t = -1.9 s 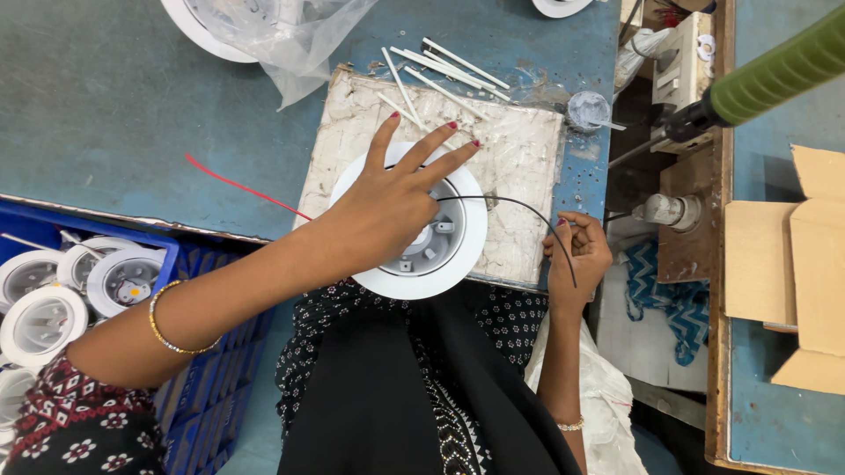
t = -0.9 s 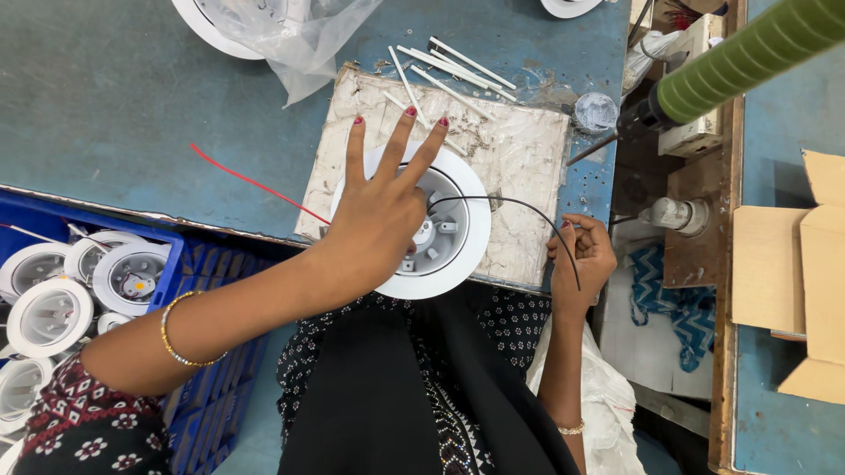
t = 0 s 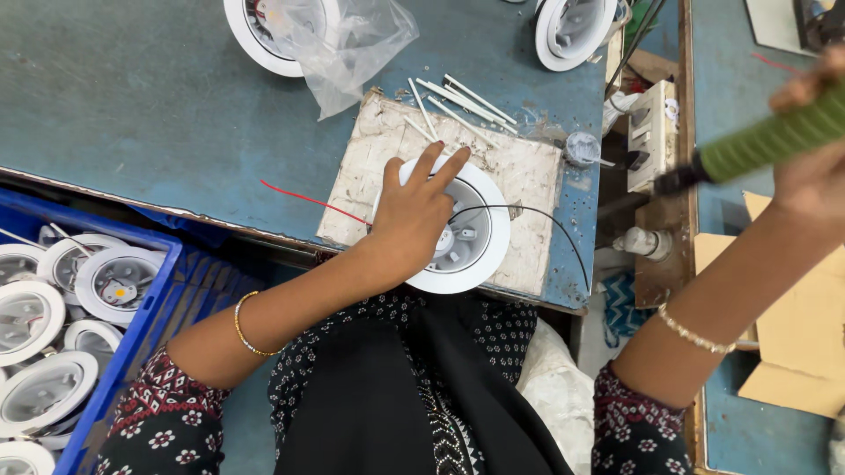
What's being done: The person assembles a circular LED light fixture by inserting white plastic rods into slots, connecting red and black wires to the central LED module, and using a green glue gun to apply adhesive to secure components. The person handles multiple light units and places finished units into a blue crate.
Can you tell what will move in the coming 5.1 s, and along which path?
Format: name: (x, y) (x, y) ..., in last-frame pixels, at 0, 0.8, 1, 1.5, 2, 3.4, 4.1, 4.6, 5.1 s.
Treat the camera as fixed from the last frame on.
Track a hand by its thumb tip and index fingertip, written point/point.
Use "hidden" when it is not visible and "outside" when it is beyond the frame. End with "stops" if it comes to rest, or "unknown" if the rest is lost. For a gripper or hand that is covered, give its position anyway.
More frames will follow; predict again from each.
round white LED fixture with red and black wires: (442, 224) (442, 227) (445, 228) (443, 230) (443, 229) (420, 215) (401, 206) (399, 219) (412, 213)
green electric screwdriver: (786, 139) (656, 116) (637, 95) (591, 89) (608, 93) (813, 68) stops
left hand: (429, 230)/(431, 218) (426, 234)/(431, 228) (432, 235)/(434, 227) (430, 240)/(433, 231) (432, 236)/(433, 228) (386, 209)/(379, 177) (367, 192)/(372, 141) (362, 222)/(339, 179) (356, 228)/(324, 198)
right hand: outside (746, 217)/(623, 146) (721, 196)/(600, 138) (655, 187)/(553, 139) (673, 153)/(556, 128) (454, 226)/(460, 210) (428, 265)/(443, 225) (403, 265)/(419, 220) (452, 221)/(443, 182)

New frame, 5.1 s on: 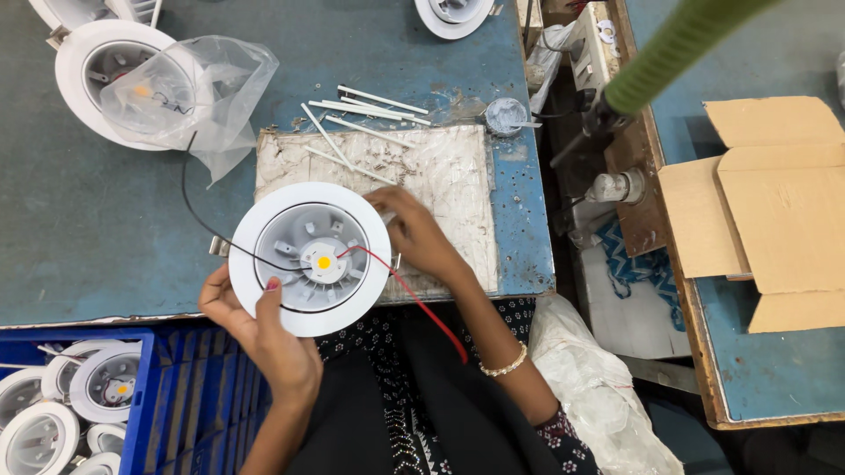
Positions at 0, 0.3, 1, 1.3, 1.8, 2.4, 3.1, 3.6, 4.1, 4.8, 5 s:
left hand: (271, 286)/(225, 268) (202, 275)/(153, 268) (331, 246)/(328, 228) stops
right hand: (388, 235)/(365, 199) (404, 216)/(385, 187) (405, 215)/(395, 184) (402, 217)/(386, 191) (410, 209)/(397, 183) (395, 219)/(373, 194) (411, 204)/(410, 165) (432, 181)/(420, 144) (440, 184)/(416, 170) stops

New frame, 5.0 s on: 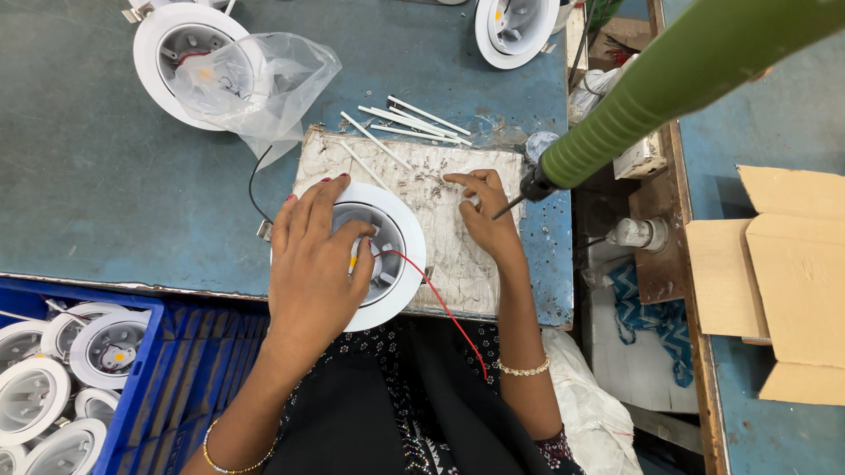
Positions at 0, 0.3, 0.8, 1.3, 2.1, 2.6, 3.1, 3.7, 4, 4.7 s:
clear plastic bag of screws: (261, 90) (261, 90) (261, 90) (261, 90) (261, 90) (261, 90) (261, 90) (261, 90) (263, 90) (277, 111)
right hand: (467, 208)/(445, 183) (466, 210)/(441, 193) (465, 208)/(444, 187) (464, 206)/(445, 181) (438, 204)/(436, 193) (432, 201)/(435, 195) (433, 199)/(438, 192) (446, 188)/(449, 180) (449, 181)/(452, 177) (453, 180)/(453, 178)

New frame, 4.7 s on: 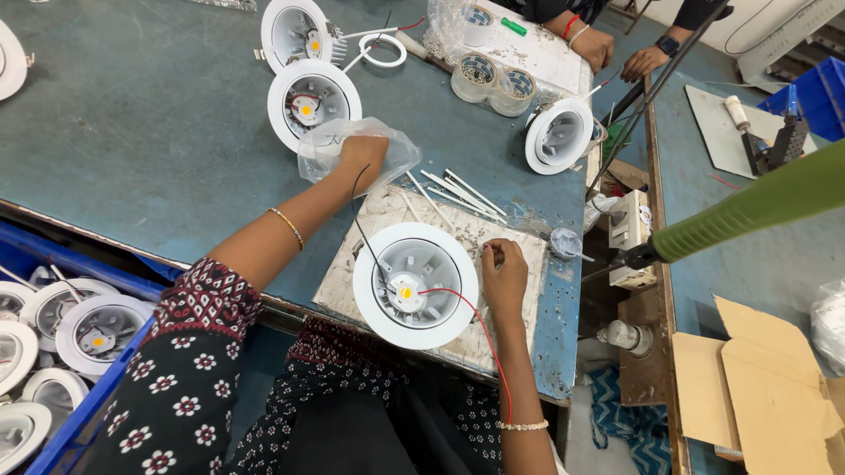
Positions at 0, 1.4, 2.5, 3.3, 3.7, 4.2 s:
left hand: (379, 147)/(382, 148) (373, 147)/(375, 142) (406, 151)/(426, 134) (384, 98)/(391, 107) (435, 281)/(456, 259) (441, 296)/(478, 220)
right hand: (488, 248)/(487, 246) (502, 249)/(502, 245) (500, 249)/(507, 237) (500, 249)/(501, 245) (501, 244)/(500, 238) (459, 301)/(461, 283)

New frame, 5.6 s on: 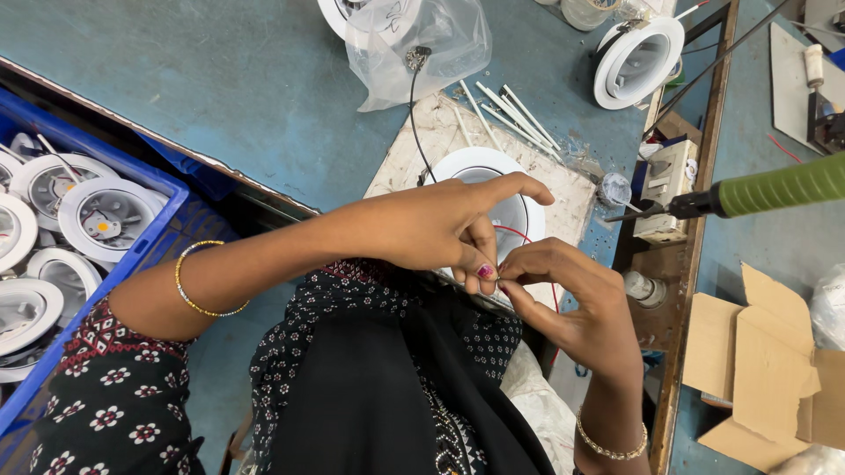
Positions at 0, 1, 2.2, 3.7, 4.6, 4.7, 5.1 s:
green electric screwdriver: (786, 186) (786, 186) (786, 186) hidden (742, 230) (725, 212) (699, 203)
left hand: (477, 265)/(550, 198) (465, 225)/(473, 208) (479, 227)/(478, 205) (461, 227)/(465, 207) (468, 227)/(471, 208) stops
right hand: (504, 284)/(509, 269) (535, 234)/(543, 225) (480, 244)/(486, 229) unknown

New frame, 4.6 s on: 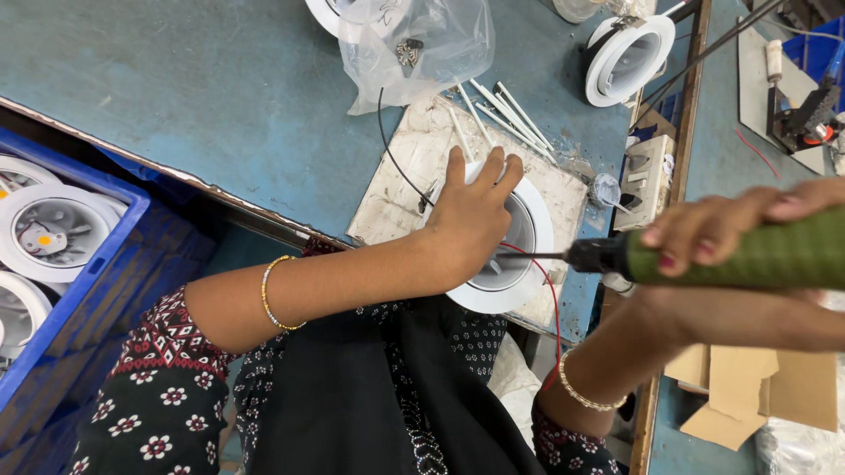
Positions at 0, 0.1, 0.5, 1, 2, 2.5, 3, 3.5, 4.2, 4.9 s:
round white LED fixture with red and black wires: (488, 237) (488, 237) (490, 238) (492, 239) (486, 241) (506, 251) (489, 238) (490, 240) (486, 239) (500, 246)
green electric screwdriver: (753, 253) (739, 237) (714, 226) (704, 229) (702, 249) (767, 199) (759, 145) (746, 180) (727, 171) outside
left hand: (473, 242)/(475, 221) (475, 243)/(475, 222) (476, 244)/(476, 222) (480, 244)/(479, 221) (478, 242)/(475, 229) (501, 246)/(516, 203) (441, 237)/(430, 181) (445, 243)/(437, 184) (444, 243)/(435, 183) (487, 171)/(522, 161)
right hand: outside/(762, 234) outside/(720, 217) (826, 296)/(680, 213) (822, 308)/(674, 212) (794, 337)/(641, 234) (831, 293)/(679, 208) (783, 243)/(640, 166) (663, 178)/(648, 166) (633, 167)/(651, 168) (719, 343)/(774, 340)

